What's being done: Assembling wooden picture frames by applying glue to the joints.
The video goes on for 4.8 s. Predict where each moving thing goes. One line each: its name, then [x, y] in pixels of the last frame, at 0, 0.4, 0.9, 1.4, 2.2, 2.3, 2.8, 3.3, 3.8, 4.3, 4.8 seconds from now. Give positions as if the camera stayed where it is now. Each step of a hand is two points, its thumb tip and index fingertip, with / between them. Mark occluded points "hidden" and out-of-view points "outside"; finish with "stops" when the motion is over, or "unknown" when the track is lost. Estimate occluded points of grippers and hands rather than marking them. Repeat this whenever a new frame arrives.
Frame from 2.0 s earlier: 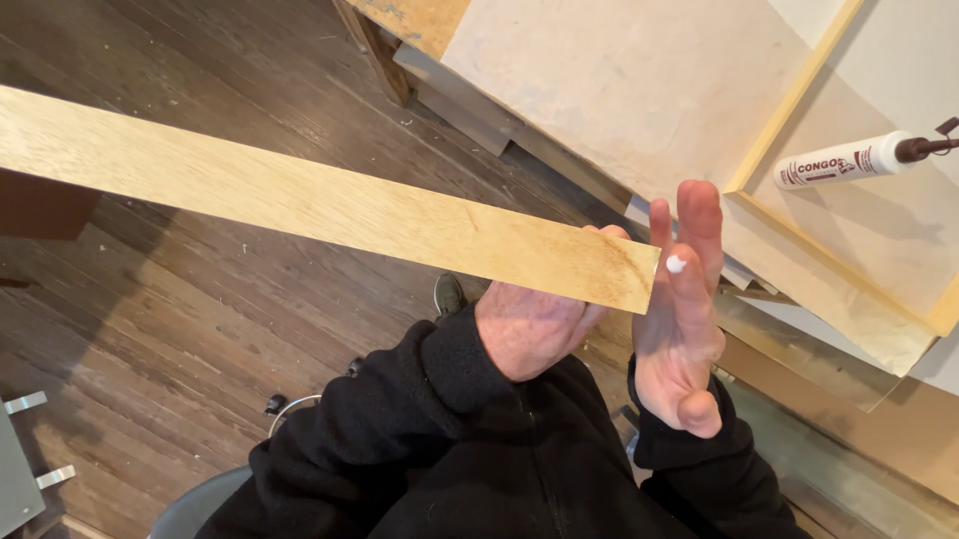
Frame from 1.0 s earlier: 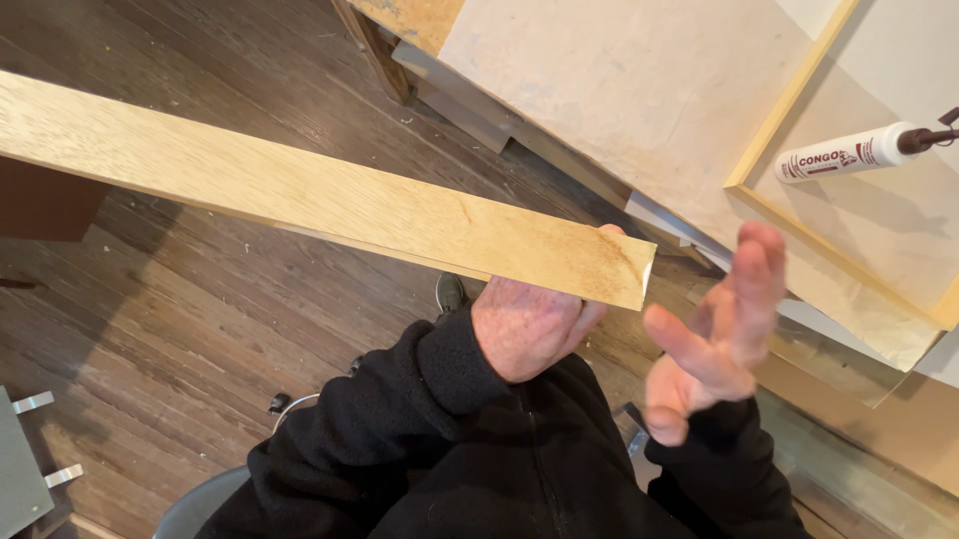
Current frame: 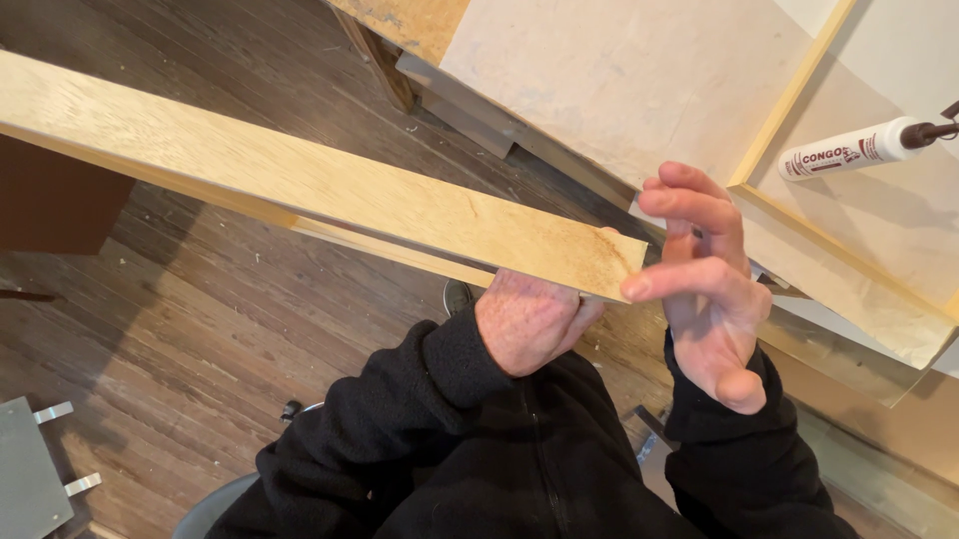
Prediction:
light wooden picture frame: [327, 195] [328, 197] [327, 197] [323, 201] [321, 196] [320, 196] [316, 199] [315, 195] [317, 182] [407, 208] [333, 256]
left hand: [597, 300]/[607, 264] [595, 299]/[599, 267] [601, 297]/[611, 236] [597, 296]/[612, 244] [598, 293]/[609, 237] [599, 291]/[609, 233] [597, 286]/[598, 250] [589, 286]/[579, 267] [597, 277]/[600, 252] [571, 303]/[572, 247] [379, 260]/[401, 190]
right hand: [746, 389]/[630, 304] [779, 395]/[664, 306] [717, 393]/[640, 252] [758, 378]/[658, 245] [756, 410]/[728, 262] [702, 427]/[735, 252] [724, 452]/[781, 270] [742, 467]/[785, 341] [494, 296]/[536, 193] [537, 241]/[572, 153] [592, 291]/[683, 237]

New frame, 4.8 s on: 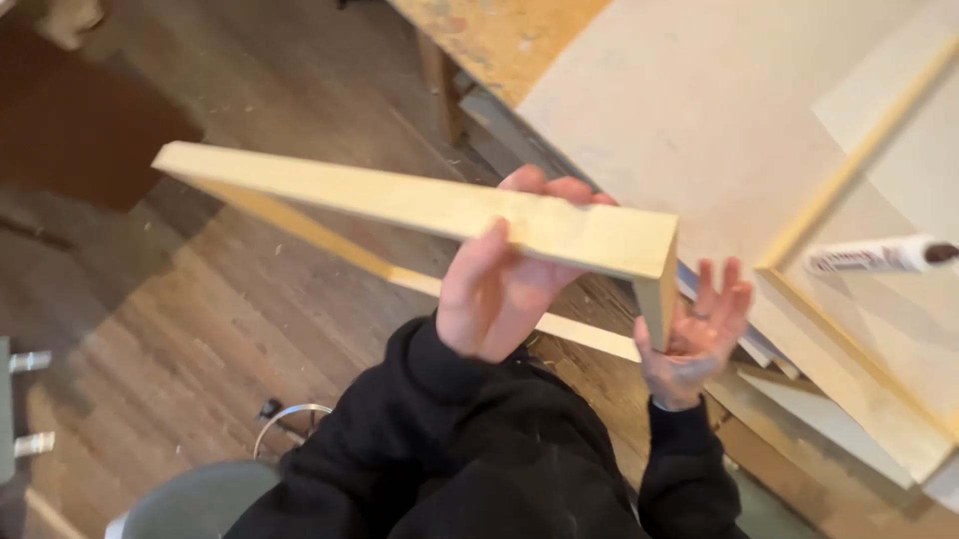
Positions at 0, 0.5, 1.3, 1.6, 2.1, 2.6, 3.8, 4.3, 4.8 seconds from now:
light wooden picture frame: [435, 232] [441, 230] [449, 187] [468, 203] [478, 207] [469, 193] [478, 194] stops
left hand: [506, 233]/[540, 179] [617, 316]/[610, 274] [516, 263]/[514, 229] [532, 276]/[530, 240] [574, 277]/[571, 236] [595, 287]/[593, 245] [608, 288]/[608, 245] stops
right hand: [639, 324]/[743, 285] [631, 299]/[678, 256] [588, 363]/[672, 147] [691, 266]/[732, 152] [782, 410]/[801, 283] [750, 463]/[822, 366] [762, 458]/[717, 319] [817, 479]/[827, 324] [801, 478]/[799, 337]

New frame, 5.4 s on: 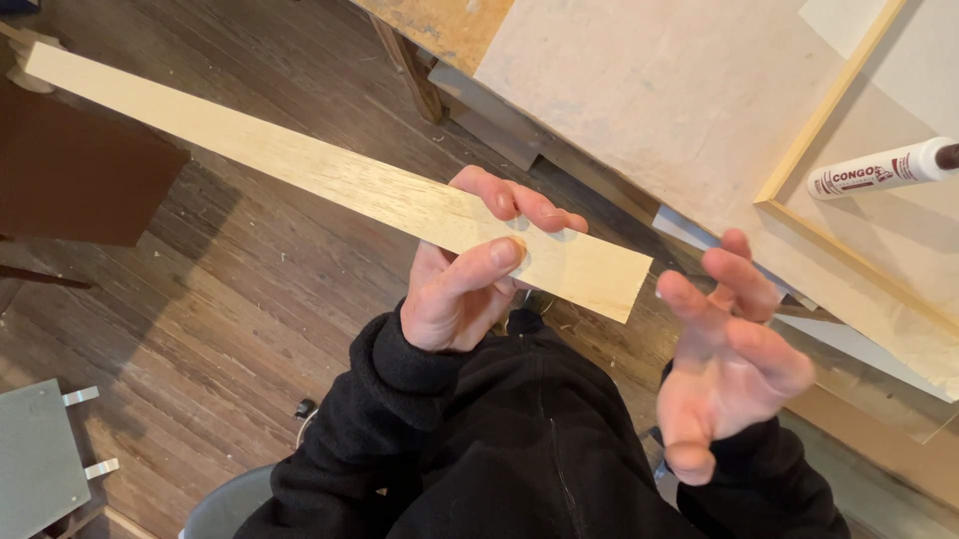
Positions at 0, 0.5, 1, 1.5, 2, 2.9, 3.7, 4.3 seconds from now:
light wooden picture frame: [352, 181] [346, 181] [345, 178] [417, 221] [451, 243] [296, 238] [302, 131] [525, 30]
left hand: [513, 256]/[502, 210] [509, 254]/[497, 209] [516, 259]/[504, 215] [419, 211]/[406, 164] [396, 211]/[388, 169] [524, 228]/[518, 196] [533, 295]/[530, 277] [532, 253]/[533, 238]
right hand: [699, 464]/[726, 333] [713, 484]/[726, 373] [726, 435]/[713, 295] [753, 464]/[738, 353] [710, 452]/[712, 343] [421, 277]/[441, 159] [506, 196]/[567, 117] [678, 87]/[749, 47]

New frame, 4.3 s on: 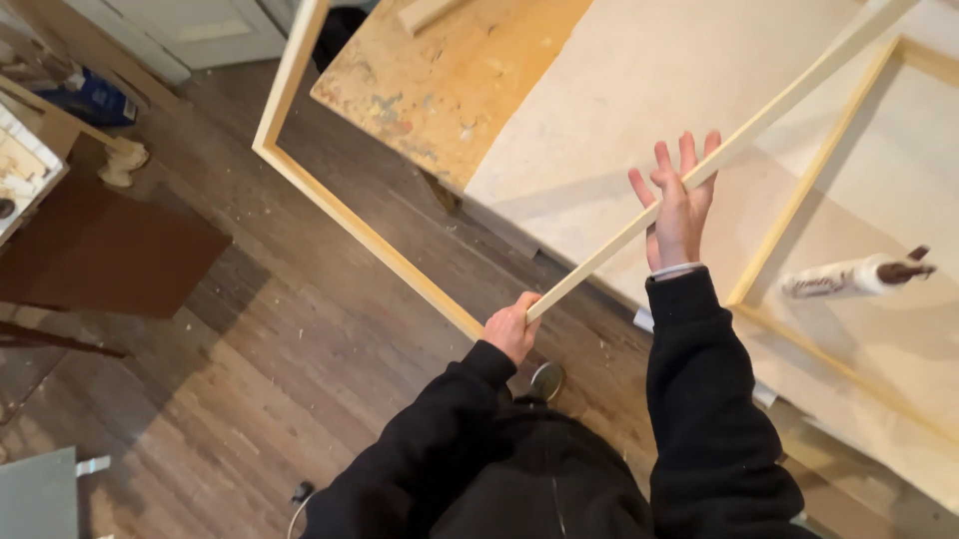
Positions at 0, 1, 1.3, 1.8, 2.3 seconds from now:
light wooden picture frame: [524, 127] [603, 91] [606, 118] [597, 137] [612, 147]
left hand: [539, 317]/[540, 302] [602, 262]/[603, 262] [595, 280]/[598, 278] [632, 296]/[631, 295] [641, 303]/[641, 301]
right hand: [659, 170]/[720, 136] [949, 490]/outside [958, 452]/outside [939, 417]/outside [937, 407]/outside

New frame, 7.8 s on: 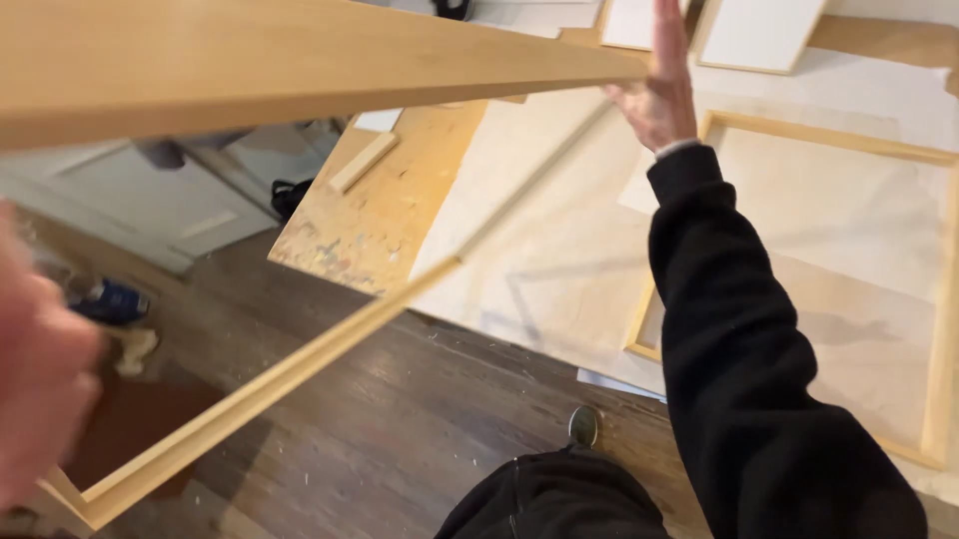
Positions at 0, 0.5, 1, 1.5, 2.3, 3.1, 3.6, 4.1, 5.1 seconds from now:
light wooden picture frame: [300, 210] [469, 193] [528, 228] [504, 265] [505, 293] stops
white glue bottle with brown nozzle: hidden [709, 311] [709, 311] [709, 311] [709, 311] [709, 311] [709, 311] [709, 311] [665, 339]
left hand: [184, 268]/[209, 233] [543, 335]/[538, 323] [548, 368]/[569, 356] [549, 359]/[573, 357] [581, 351]/[569, 338] [582, 350]/[574, 332] [584, 348]/[576, 331] [562, 350]/[555, 333] [584, 348]/[572, 322]
right hand: [640, 84]/[689, 7] [715, 254]/[752, 222] [649, 337]/[669, 311] [626, 408]/[644, 376] [610, 386]/[623, 362] [595, 385]/[596, 346] [614, 401]/[618, 358] [744, 365]/[701, 300] [659, 350]/[688, 322]

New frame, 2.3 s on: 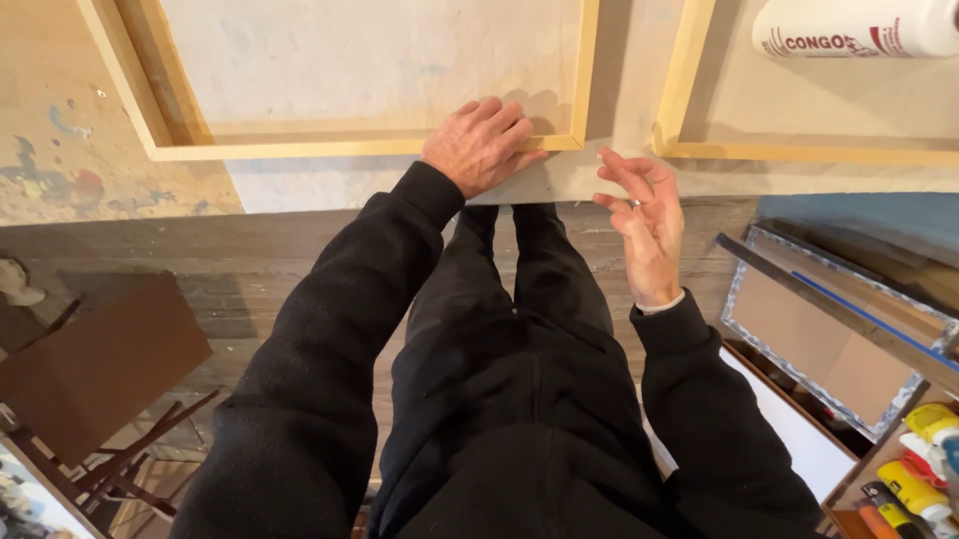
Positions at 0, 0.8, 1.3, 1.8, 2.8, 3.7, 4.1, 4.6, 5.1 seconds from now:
white glue bottle with brown nozzle: [857, 27] [857, 27] [857, 27] [857, 27] [734, 147] [719, 151] [716, 146] stops
left hand: [545, 147]/[518, 132] [545, 144]/[524, 120] [548, 138]/[525, 117] [514, 152]/[493, 132] [544, 129]/[512, 96] stops
right hand: [617, 216]/[628, 163] [587, 207]/[574, 151] [622, 222]/[615, 156] [821, 51]/outside [709, 153]/[778, 77] [690, 149]/[763, 76] [687, 146]/[756, 75] [680, 145]/[744, 72] [679, 146]/[750, 75]

